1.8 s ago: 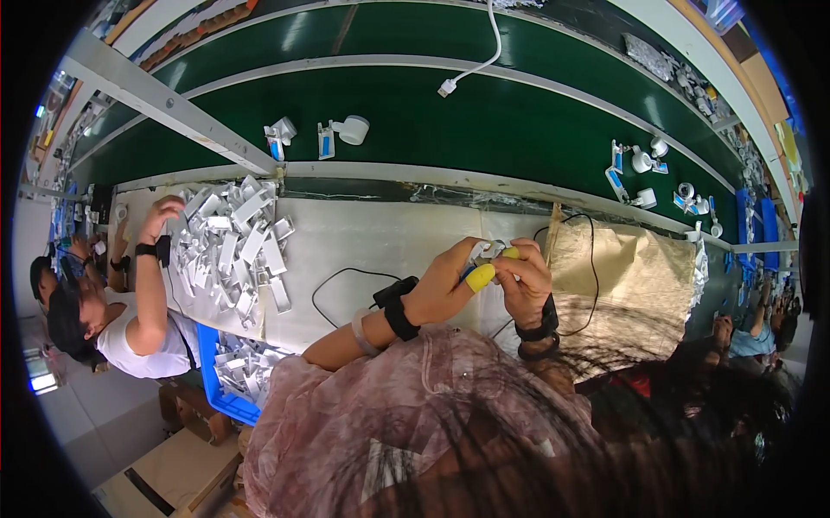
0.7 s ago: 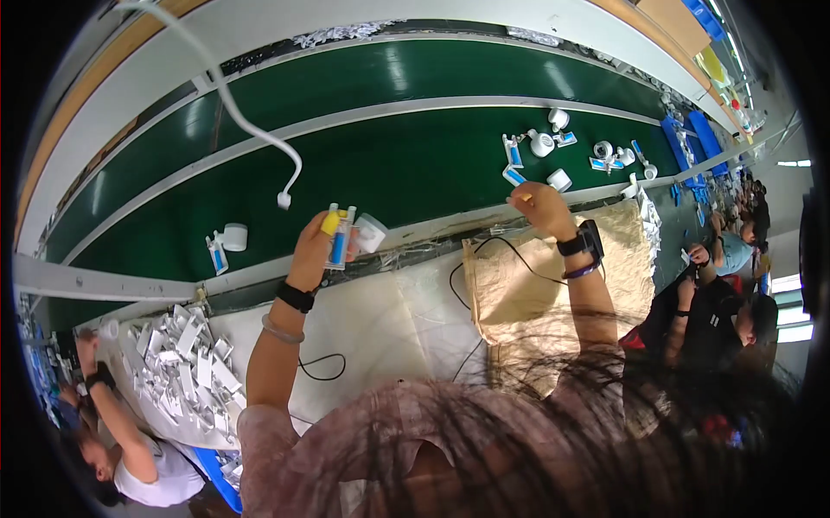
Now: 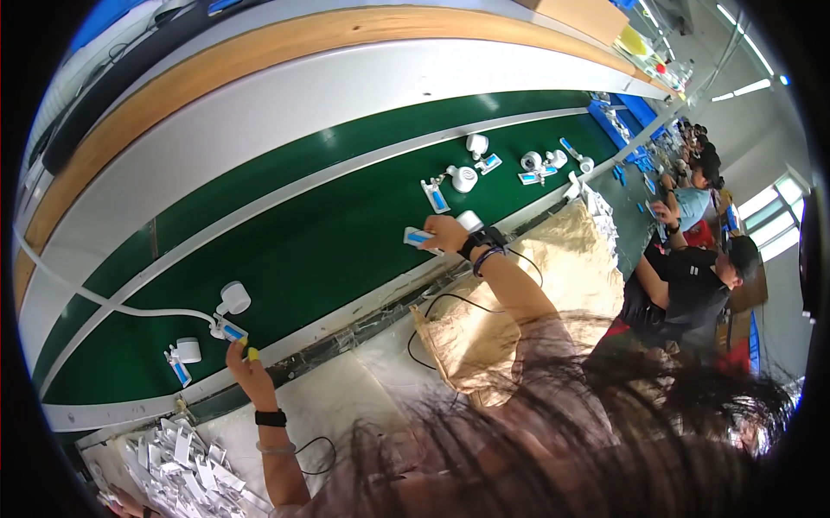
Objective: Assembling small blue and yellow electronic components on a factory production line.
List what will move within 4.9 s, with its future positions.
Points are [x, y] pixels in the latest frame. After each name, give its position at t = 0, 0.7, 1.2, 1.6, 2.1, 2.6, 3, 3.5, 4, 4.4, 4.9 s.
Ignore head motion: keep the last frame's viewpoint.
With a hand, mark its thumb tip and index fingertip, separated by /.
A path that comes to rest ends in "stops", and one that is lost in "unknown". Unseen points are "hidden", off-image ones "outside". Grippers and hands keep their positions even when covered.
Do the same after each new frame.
white mini fan with blue battery: [231, 311] [215, 329] stops
white mini fan with blue battery: [442, 233] [352, 454] [366, 455] [377, 447] [359, 436] [365, 420] [382, 431] [394, 429] [396, 428] [388, 414] [315, 309]
white mini fan with blue battery: [451, 184] [451, 184] [451, 184] [451, 184] [451, 184] [451, 184] [451, 184] [451, 184] [451, 184] [451, 184] [419, 202]
left hand: [251, 352]/[242, 340] [362, 430]/[373, 424] [361, 448]/[369, 444] [365, 455]/[366, 421] [366, 423]/[365, 403] [362, 418]/[361, 396] [379, 419]/[379, 398] [394, 427]/[397, 406] [404, 420]/[401, 405] [384, 402]/[386, 397] [298, 299]/[298, 286]
right hand: [421, 247]/[428, 234] [364, 449]/[347, 429] [360, 419]/[347, 416] [389, 428]/[385, 422] [397, 425]/[387, 421] [401, 411]/[398, 405] [403, 414]/[402, 416] [411, 409]/[410, 413] [416, 402]/[413, 405] [401, 400]/[398, 399] [424, 220]/[420, 211]

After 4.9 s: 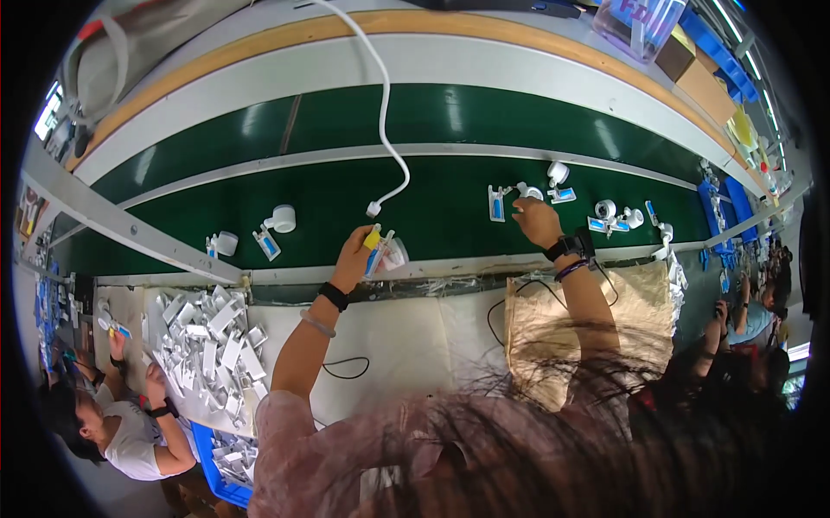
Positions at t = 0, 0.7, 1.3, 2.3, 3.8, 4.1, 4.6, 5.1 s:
white mini fan with blue battery: [384, 253] [275, 224] stops
white mini fan with blue battery: [517, 198] [474, 232] [393, 356] [428, 373] [434, 382] [435, 379] [422, 264] [349, 217]
white mini fan with blue battery: [559, 181] [559, 181] [559, 181] [559, 181] [559, 181] [559, 181] [559, 181] [516, 179]
left hand: [372, 239]/[376, 228] [374, 267]/[366, 246] [405, 360]/[407, 339] [411, 392]/[426, 370] [434, 396]/[433, 365] [423, 384]/[430, 367] [406, 245]/[411, 238] [340, 253]/[334, 232]
right hand: [515, 217]/[515, 207] [468, 236]/[469, 226] [437, 371]/[423, 367] [439, 387]/[438, 384] [449, 388]/[444, 385] [442, 387]/[440, 383] [530, 223]/[527, 214] [511, 193]/[512, 190]

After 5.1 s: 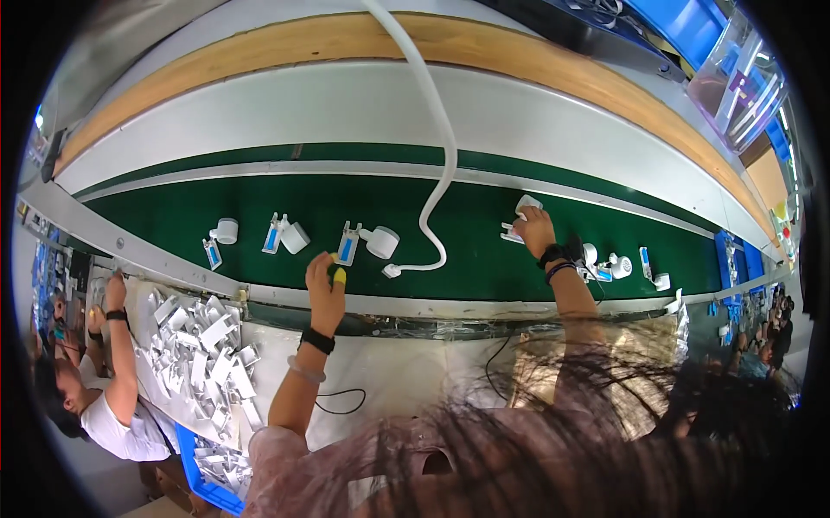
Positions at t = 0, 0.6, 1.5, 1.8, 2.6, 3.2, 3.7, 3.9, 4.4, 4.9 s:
white mini fan with blue battery: [524, 216] [413, 402] [402, 434] [404, 445] [413, 452] [415, 454] [413, 458] [414, 454] [413, 437] [391, 290]
white mini fan with blue battery: [587, 258] [587, 258] [587, 258] [587, 258] [587, 258] [587, 258] [587, 258] [587, 258] [587, 258] [527, 267]
left hand: [334, 278]/[329, 256] [417, 381]/[424, 354] [399, 409]/[414, 395] [401, 430]/[417, 411] [408, 444]/[429, 423] [410, 444]/[431, 427] [421, 453]/[429, 426] [419, 448]/[429, 423] [413, 423]/[425, 418] [382, 282]/[382, 266]
right hand: [517, 228]/[518, 225] [426, 389]/[420, 386] [436, 423]/[437, 422] [426, 433]/[428, 436] [436, 436]/[435, 442] [436, 439]/[437, 445] [435, 441]/[436, 444] [435, 440]/[436, 443] [432, 426]/[431, 424] [529, 291]/[530, 280]

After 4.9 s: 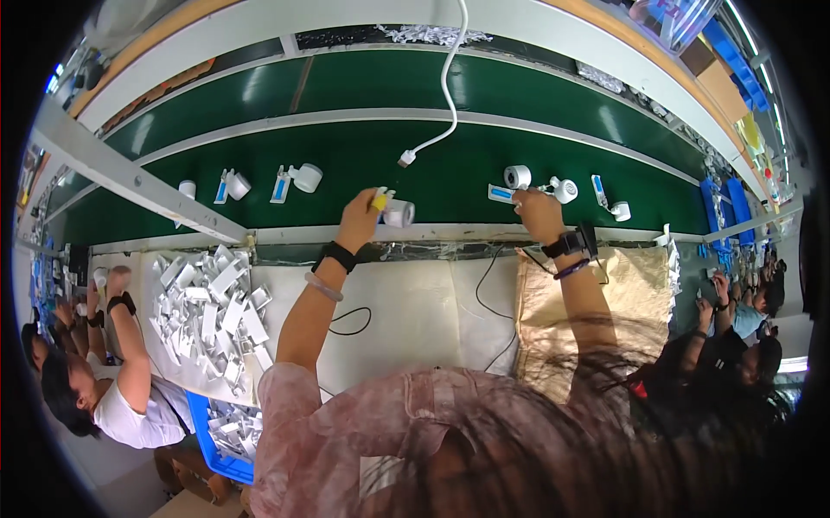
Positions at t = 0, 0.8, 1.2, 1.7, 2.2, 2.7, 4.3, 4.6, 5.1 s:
white mini fan with blue battery: [393, 211] [276, 203] stops
white mini fan with blue battery: [514, 185] [452, 220] [411, 315] [390, 336] [410, 360] [412, 365] [409, 220] [341, 179] [341, 179]
white mini fan with blue battery: [560, 190] [560, 190] [560, 190] [560, 190] [560, 190] [560, 190] [502, 192] [499, 197] [433, 246]
left hand: [384, 206]/[383, 194] [432, 249]/[425, 214] [422, 286]/[432, 261] [407, 305]/[422, 289] [428, 325]/[438, 304] [427, 337]/[438, 312] [402, 222]/[406, 215] [360, 187]/[355, 173] [423, 253]/[411, 222]
right hand: [518, 210]/[518, 200] [473, 225]/[486, 221] [444, 308]/[438, 298] [457, 302]/[452, 292] [456, 322]/[456, 318] [452, 330]/[453, 328] [497, 202]/[492, 196] [492, 192]/[488, 187] [453, 248]/[448, 243]

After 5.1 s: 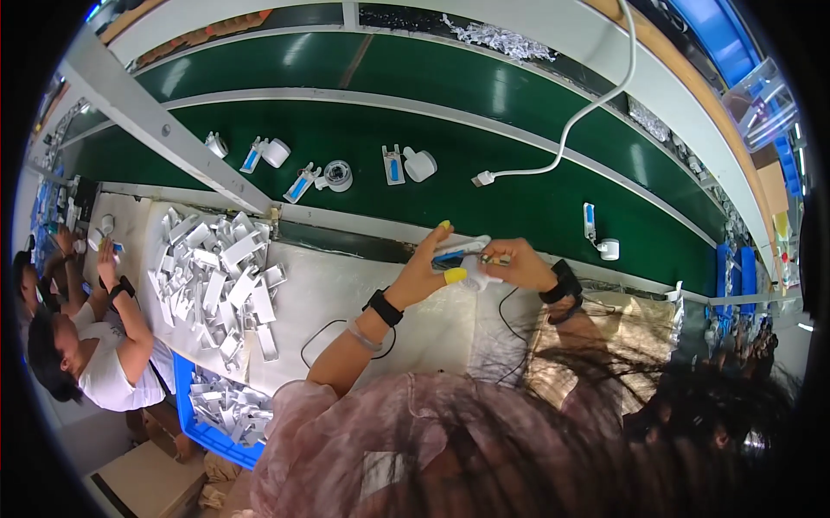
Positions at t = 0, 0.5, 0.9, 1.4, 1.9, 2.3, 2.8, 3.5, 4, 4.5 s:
white mini fan with blue battery: [467, 262] [449, 323] [449, 350] [457, 362] [457, 358] [456, 357] [456, 343] [419, 187] [389, 174] [389, 174]
white mini fan with blue battery: [600, 240] [600, 240] [600, 240] [600, 240] [600, 240] [600, 240] [600, 240] [560, 222] [510, 258] [474, 356]
left hand: [453, 265]/[448, 230] [445, 320]/[455, 299] [442, 324]/[455, 313] [446, 355]/[462, 330] [446, 359]/[464, 330] [456, 356]/[462, 329] [445, 337]/[457, 320] [403, 189]/[397, 168] [464, 270]/[461, 223] [463, 348]/[460, 274]
right hand: [485, 267]/[481, 260] [470, 331]/[463, 311] [475, 344]/[480, 341] [472, 353]/[473, 355] [471, 351]/[471, 352] [471, 348]/[473, 348] [468, 341]/[469, 339] [554, 235]/[560, 229] [511, 246]/[517, 243] [485, 331]/[485, 323]

